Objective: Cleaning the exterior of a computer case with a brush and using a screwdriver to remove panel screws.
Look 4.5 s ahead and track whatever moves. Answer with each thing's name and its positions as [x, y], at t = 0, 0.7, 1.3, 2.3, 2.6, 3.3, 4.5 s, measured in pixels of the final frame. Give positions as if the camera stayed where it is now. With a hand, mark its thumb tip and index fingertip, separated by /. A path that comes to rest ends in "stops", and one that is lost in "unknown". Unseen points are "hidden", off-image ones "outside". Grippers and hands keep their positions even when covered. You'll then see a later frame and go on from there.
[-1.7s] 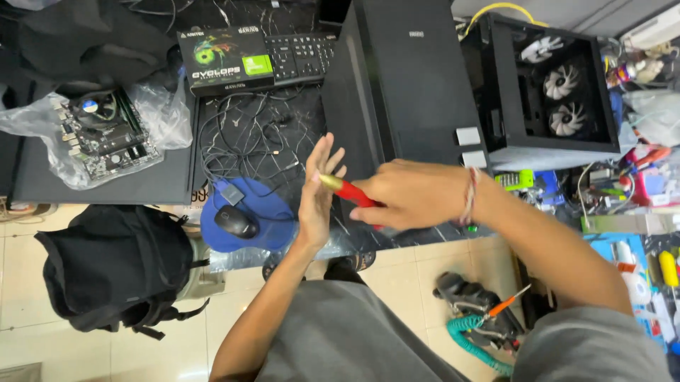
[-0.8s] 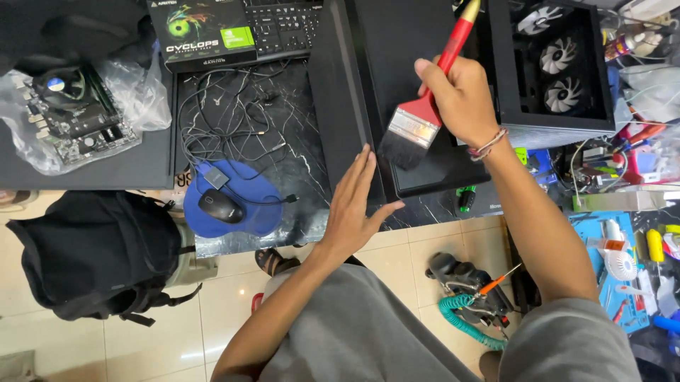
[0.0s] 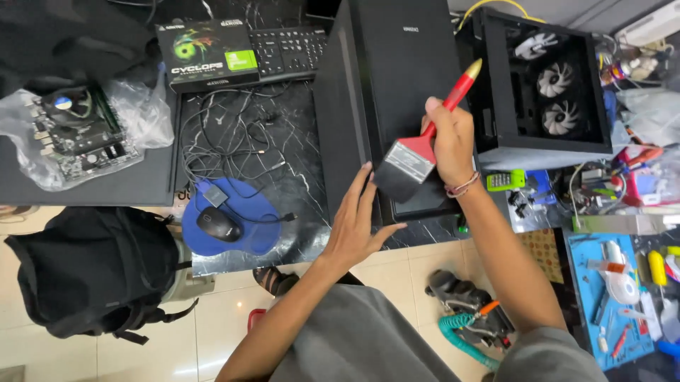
red-handled paintbrush: [427, 138] [440, 135] [453, 133] [447, 133] [444, 134] [463, 137] [446, 136]
left hand: [403, 222]/[377, 173] [314, 180]/[286, 130] [344, 164]/[356, 145] [368, 132]/[389, 160] [360, 141]/[403, 142] [366, 181]/[348, 144] [376, 107]/[369, 92]
right hand: [431, 101]/[426, 136] [446, 97]/[447, 131] [470, 95]/[460, 121] [465, 93]/[456, 122] [460, 95]/[451, 126] [482, 101]/[465, 124] [457, 101]/[443, 129]

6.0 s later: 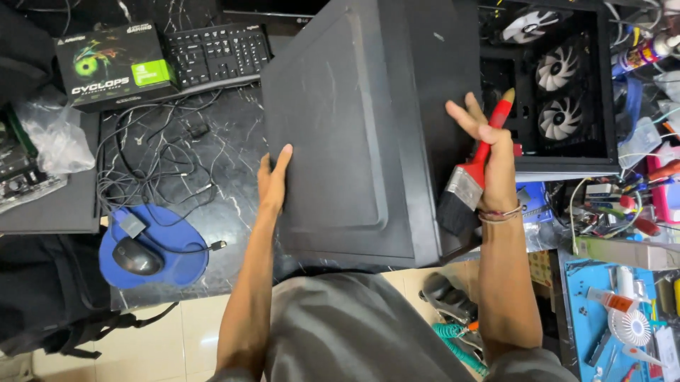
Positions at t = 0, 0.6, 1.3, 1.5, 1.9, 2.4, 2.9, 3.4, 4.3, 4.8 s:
red-handled paintbrush: [477, 164] [453, 165] [412, 200] [415, 204] [413, 200] [414, 195] [420, 200] [344, 237] [276, 281] [231, 68]
closed black computer case: [367, 133] [335, 136] [292, 161] [297, 160] [297, 162] [303, 162] [305, 166] stops
left hand: [289, 147]/[271, 154] [255, 162]/[238, 172] [235, 171]/[194, 173] [245, 171]/[198, 169] [257, 176]/[203, 169] [305, 185]/[262, 151] [364, 226]/[359, 198] [232, 251]/[222, 219] [162, 283]/[181, 236] [163, 239]/[175, 199]
right hand: [484, 130]/[458, 104] [458, 128]/[429, 108] [413, 174]/[394, 143] [422, 173]/[395, 145] [415, 168]/[392, 147] [414, 170]/[398, 152] [419, 209]/[415, 214] [342, 248]/[346, 253] [264, 291]/[276, 282] [218, 71]/[231, 83]

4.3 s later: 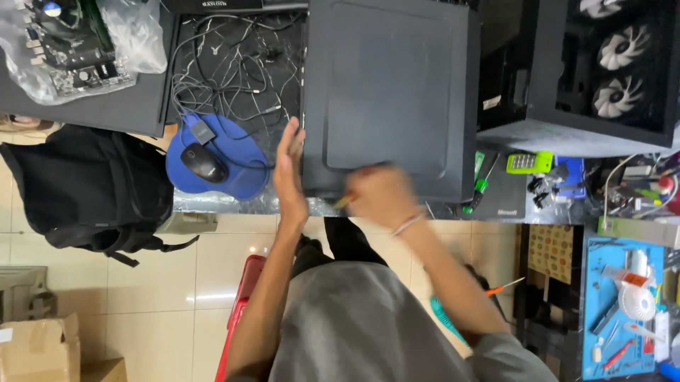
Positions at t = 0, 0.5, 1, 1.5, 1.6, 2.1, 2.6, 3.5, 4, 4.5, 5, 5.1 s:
red-handled paintbrush: [359, 189] outside outside outside outside [452, 5] [479, 5] [407, 193] [517, 215] [513, 190] [496, 171] [491, 172]
left hand: [279, 157]/[290, 123] [291, 112]/[293, 84] [282, 30]/[285, 10] outside outside [319, 27]/outside [339, 67]/[349, 36] [370, 131]/[397, 130] [447, 211]/[462, 177] [485, 159]/[483, 128] [524, 92]/[516, 71] [540, 98]/[529, 77]
right hand: [347, 196]/[357, 191] outside [344, 2]/[345, 15] outside/[400, 4] outside [445, 12]/[451, 28] [477, 1]/outside [404, 191]/[396, 199] [518, 211]/[503, 199] [509, 165]/[500, 180] [481, 157]/[487, 169] [477, 160]/[478, 173]

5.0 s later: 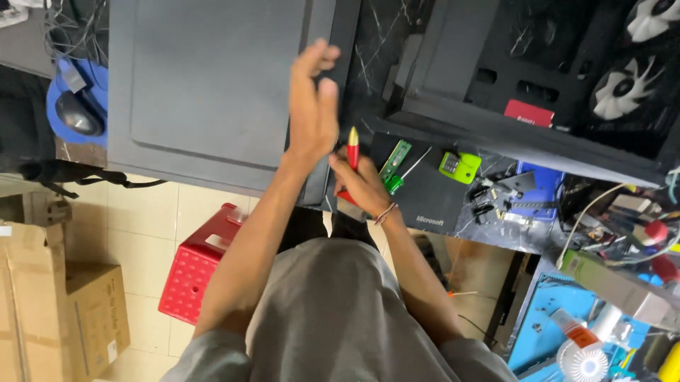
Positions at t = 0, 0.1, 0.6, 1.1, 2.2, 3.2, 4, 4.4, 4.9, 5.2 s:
red-handled paintbrush: [352, 178] [348, 178] [348, 169] [350, 172] [357, 175] [349, 169] [343, 183] [345, 179] [336, 169] [347, 191]
left hand: [325, 80]/[323, 45] [347, 91]/[348, 55] [329, 93]/[330, 64] [352, 103]/[349, 73] [322, 201]/[300, 163] [276, 187]/[269, 156] [281, 185]/[287, 179] [279, 184]/[285, 179] [264, 167]/[271, 161] [334, 126]/[348, 120]
right hand: [331, 158]/[339, 174] [329, 160]/[333, 176] [327, 160]/[337, 178] [330, 162]/[335, 183] [336, 157]/[346, 177] [320, 146]/[334, 169] [313, 172]/[332, 187] [316, 171]/[338, 184] [308, 167]/[331, 175] [317, 181]/[327, 171]

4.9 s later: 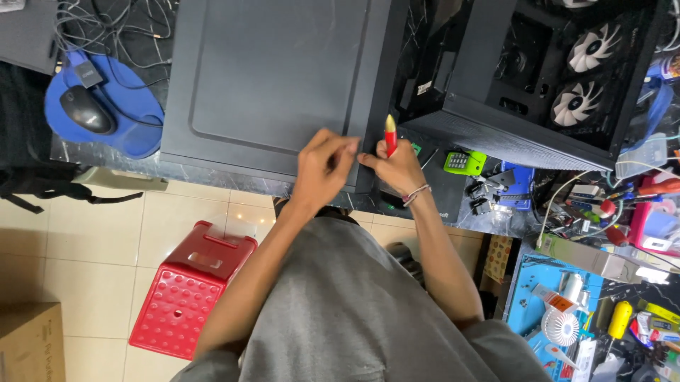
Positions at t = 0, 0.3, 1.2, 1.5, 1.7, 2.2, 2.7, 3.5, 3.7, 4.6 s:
red-handled paintbrush: [391, 157] [393, 178] [393, 168] [393, 168] [391, 169] [380, 166] [387, 163] stops
left hand: [351, 148]/[359, 142] [417, 112]/[425, 108] [401, 194]/[399, 195] [415, 195]/[388, 153] [412, 195]/[375, 157] [390, 204]/[368, 163] [384, 207]/[365, 163] [362, 182]/[367, 161] [336, 146]/[366, 153] [311, 128]/[367, 161]
right hand: [364, 156]/[388, 161] [367, 170]/[374, 162] [390, 164]/[395, 150] [393, 166]/[393, 148] [389, 169]/[388, 151] [383, 169]/[382, 149] [397, 157]/[392, 136] [420, 153]/[409, 159] [456, 139]/[450, 170] [503, 131]/[495, 168]

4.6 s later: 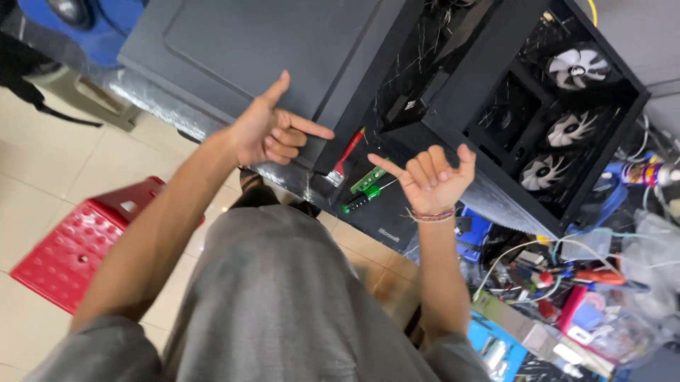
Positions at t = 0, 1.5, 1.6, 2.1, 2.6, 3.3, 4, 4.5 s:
left hand: [282, 73]/[330, 136] [311, 159]/[323, 143] [316, 167]/[327, 142] [311, 137]/[323, 128] [309, 133]/[311, 122] [313, 131]/[308, 121] [319, 129]/[305, 133] [320, 126]/[317, 113]
right hand: [464, 143]/[448, 177] [312, 200]/[330, 196] [313, 192]/[330, 195] [321, 130]/[362, 116] [323, 127]/[348, 112] [327, 131]/[350, 114] stops

